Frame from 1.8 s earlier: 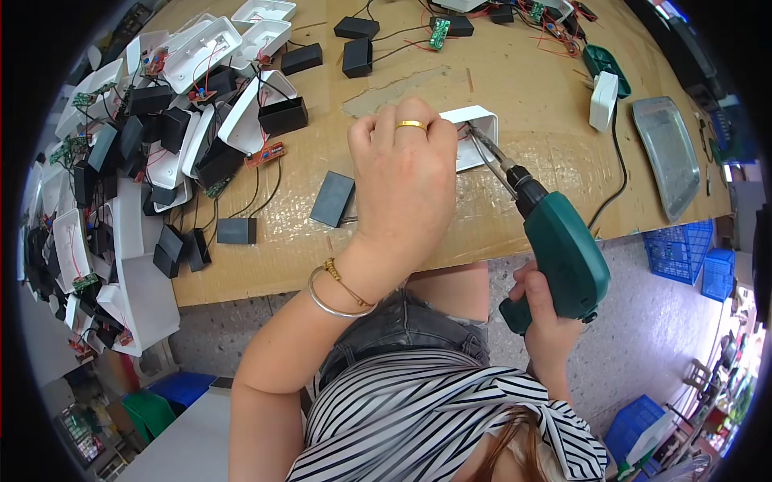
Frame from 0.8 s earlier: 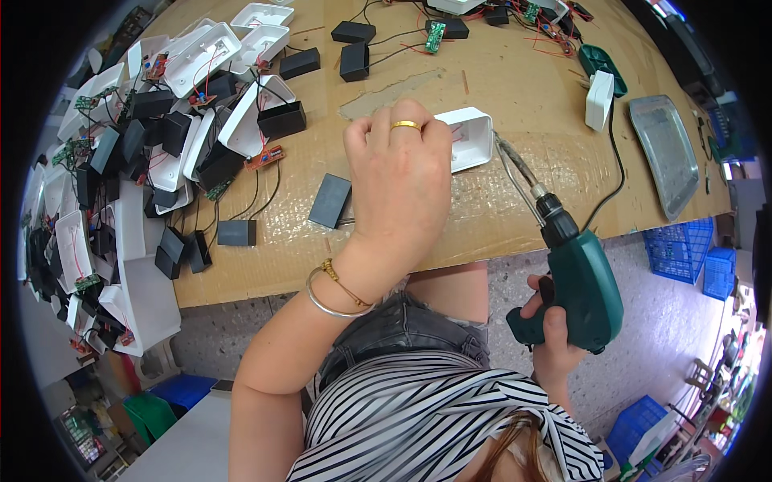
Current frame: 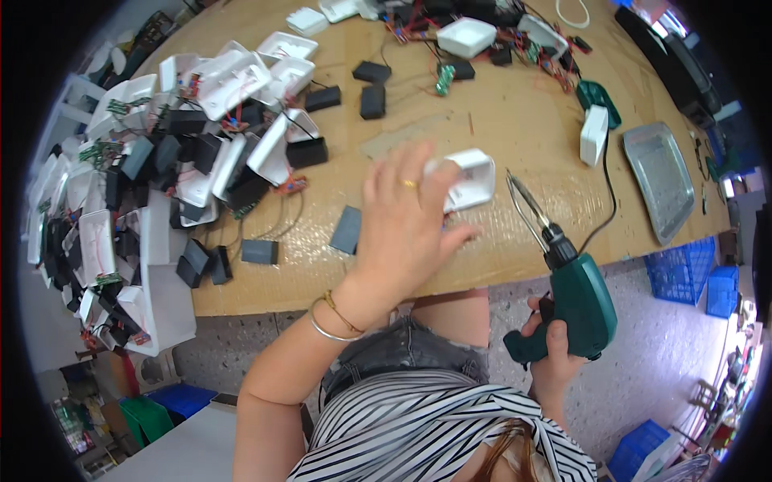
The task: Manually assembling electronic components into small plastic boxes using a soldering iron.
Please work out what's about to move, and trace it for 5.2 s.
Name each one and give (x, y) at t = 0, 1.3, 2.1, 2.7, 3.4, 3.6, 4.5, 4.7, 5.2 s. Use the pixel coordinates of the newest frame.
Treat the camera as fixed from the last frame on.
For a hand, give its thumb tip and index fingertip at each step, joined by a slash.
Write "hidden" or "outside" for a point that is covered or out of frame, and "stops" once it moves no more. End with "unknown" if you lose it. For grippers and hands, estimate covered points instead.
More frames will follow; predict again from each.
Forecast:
green soldering gun: (580, 299) (580, 188) (592, 174) (596, 171) (564, 213) (580, 227) (633, 278) (626, 298) (572, 319)
white plastic box: (306, 20) hidden (446, 187) (411, 166) (411, 166) (411, 166) (439, 184) (440, 182) (448, 182)
left hand: (458, 216)/(450, 166) (345, 41)/(318, 19) (439, 183)/(431, 152) (417, 78)/(392, 68) (419, 303)/(422, 287) (425, 291)/(431, 272) (439, 229)/(434, 224) (440, 210)/(428, 200) (445, 205)/(439, 202)
right hand: (554, 323)/(560, 286) (598, 209)/(557, 196) (604, 196)/(567, 181) (606, 195)/(567, 176) (465, 273)/(496, 199) (467, 268)/(507, 199) (546, 280)/(584, 232) (562, 308)/(587, 251) (538, 344)/(541, 302)

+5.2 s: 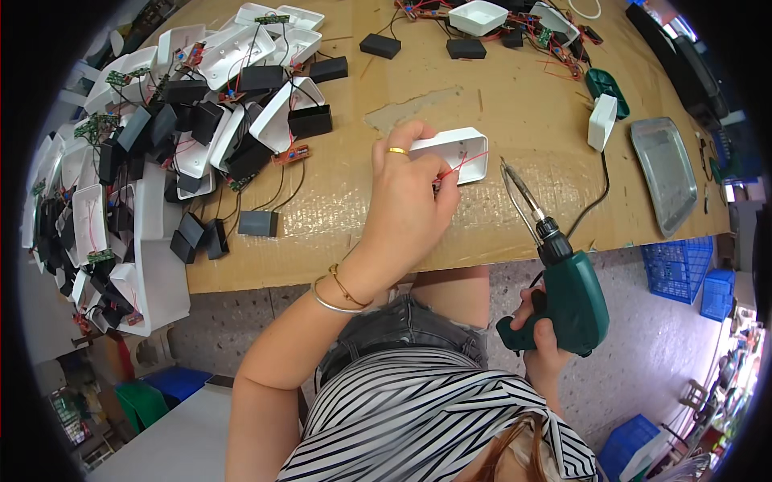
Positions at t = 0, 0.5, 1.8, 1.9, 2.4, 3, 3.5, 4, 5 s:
green soldering gun: (574, 299) (558, 299) (574, 323) (574, 323) (553, 291) (552, 285) (551, 281) stops
left hand: (448, 179)/(442, 175) (444, 176)/(437, 167) (430, 178)/(426, 166) (430, 179)/(425, 168) (441, 185)/(439, 175) stops
right hand: (541, 323)/(542, 281) (524, 325)/(533, 288) (539, 346)/(543, 302) (539, 346)/(542, 302) (519, 314)/(526, 277) unknown

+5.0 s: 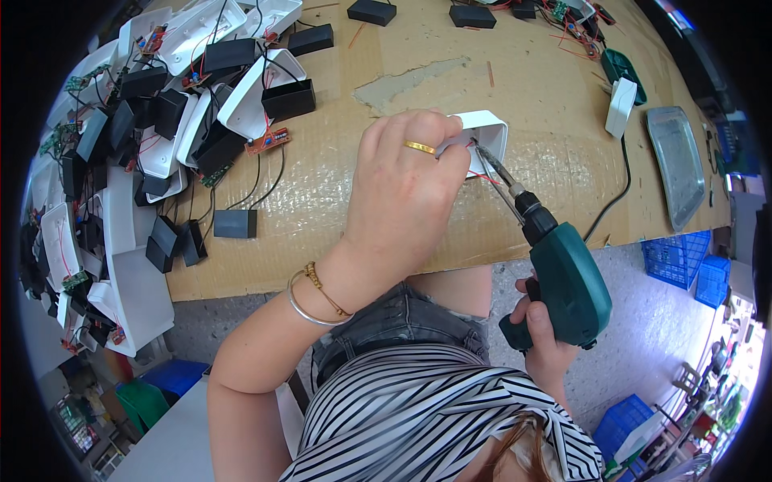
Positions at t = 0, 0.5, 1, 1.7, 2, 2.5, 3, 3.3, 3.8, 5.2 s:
green soldering gun: (569, 277) (571, 274) (571, 272) (584, 299) (587, 303) (589, 310) (575, 296) (572, 288) (574, 281) (571, 269)
left hand: (450, 173)/(450, 160) (449, 171)/(450, 156) (448, 170)/(448, 158) (448, 171)/(447, 161) (465, 181)/(466, 149) (457, 165)/(452, 149) (449, 153)/(442, 143) (445, 152)/(441, 141) (449, 164)/(446, 149) (451, 164)/(448, 152)
right hand: (530, 308)/(543, 265) (532, 302)/(538, 276) (531, 302)/(538, 272) (546, 321)/(556, 277) (551, 325)/(558, 282) (551, 335)/(557, 286) (535, 324)/(546, 274) (531, 317)/(544, 267) (530, 310)/(544, 265) (529, 299)/(534, 268)

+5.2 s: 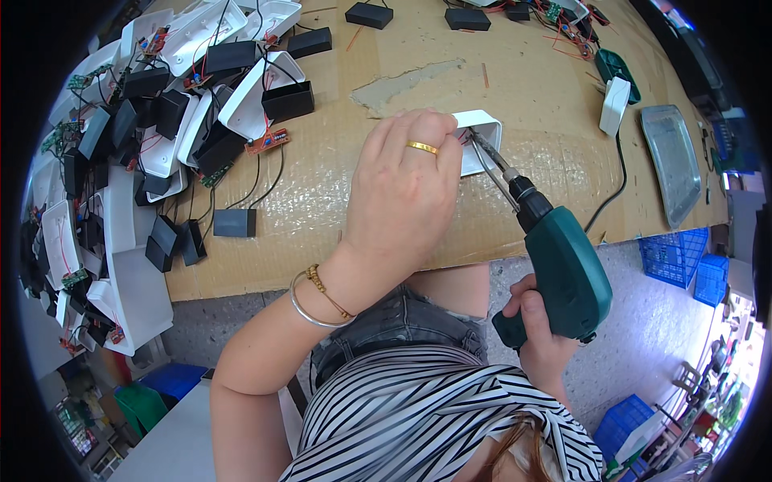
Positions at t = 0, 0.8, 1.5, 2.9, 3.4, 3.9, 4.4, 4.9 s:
green soldering gun: (567, 265) (587, 306) (570, 289) (571, 268) (591, 299) (595, 299) (601, 267) (606, 196)
white plastic box: (468, 142) (467, 142) (467, 142) (471, 142) (471, 142) (468, 143) (442, 118) hidden
black module with wired circuit board: hidden hidden hidden hidden hidden hidden (378, 259) (179, 39)
left hand: (446, 162)/(443, 151) (444, 164)/(442, 148) (444, 165)/(442, 149) (447, 169)/(446, 145) (448, 170)/(446, 147) (450, 171)/(450, 141) (422, 159)/(409, 83) (188, 6)/(158, 1)
right hand: (526, 296)/(531, 265) (546, 328)/(550, 279) (532, 314)/(542, 270) (531, 298)/(544, 259) (546, 322)/(555, 273) (554, 323)/(559, 275) (567, 287)/(567, 250) (586, 215)/(579, 185)

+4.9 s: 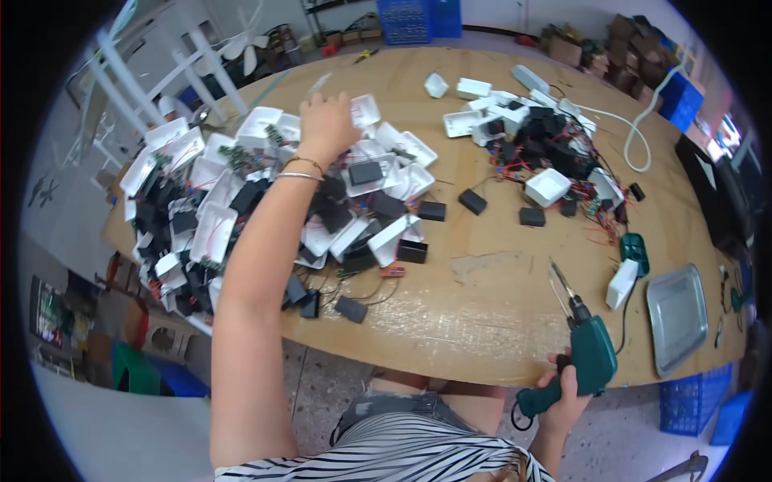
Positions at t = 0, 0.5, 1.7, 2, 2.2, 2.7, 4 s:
green soldering gun: (591, 353) (596, 334) (601, 320) (603, 317) (605, 320) (597, 323) (567, 351)
white plastic box: (358, 113) (453, 154) stops
black module with wired circuit board: (365, 172) (383, 169) stops
white plastic box: (462, 123) (479, 115) (469, 296) (495, 315) stops
black module with wired circuit board: (473, 201) (473, 201) (473, 201) (473, 201) (472, 203) (469, 207) (403, 324)
left hand: (365, 132)/(344, 107) (463, 124)/(459, 119) (458, 294)/(454, 276) (480, 312)/(480, 290) (508, 224)/(502, 212) (508, 151)/(498, 152) (476, 362)/(487, 351)
right hand: (573, 365)/(576, 346) (594, 359)/(569, 343) (602, 336)/(580, 323) (603, 334)/(581, 322) (606, 337)/(583, 325) (600, 342)/(576, 328) (501, 361)/(538, 328)

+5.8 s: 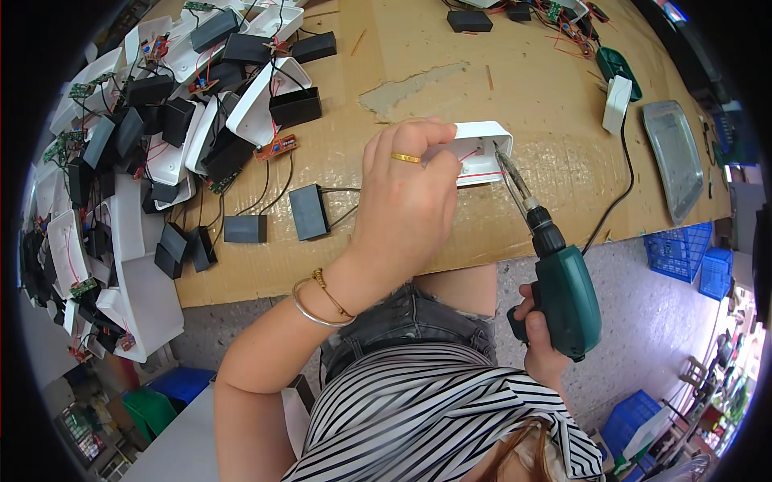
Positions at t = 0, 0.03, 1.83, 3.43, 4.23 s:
green soldering gun: (566, 295) (566, 295) (573, 282) (579, 311) (580, 300)
left hand: (449, 174)/(445, 174) (448, 176)/(445, 173) (450, 185)/(442, 180) (468, 182)/(458, 153) (456, 169)/(460, 153)
right hand: (529, 313)/(535, 282) (530, 313)/(535, 281) (539, 306)/(537, 290) (544, 334)/(553, 295) (543, 323)/(555, 283)

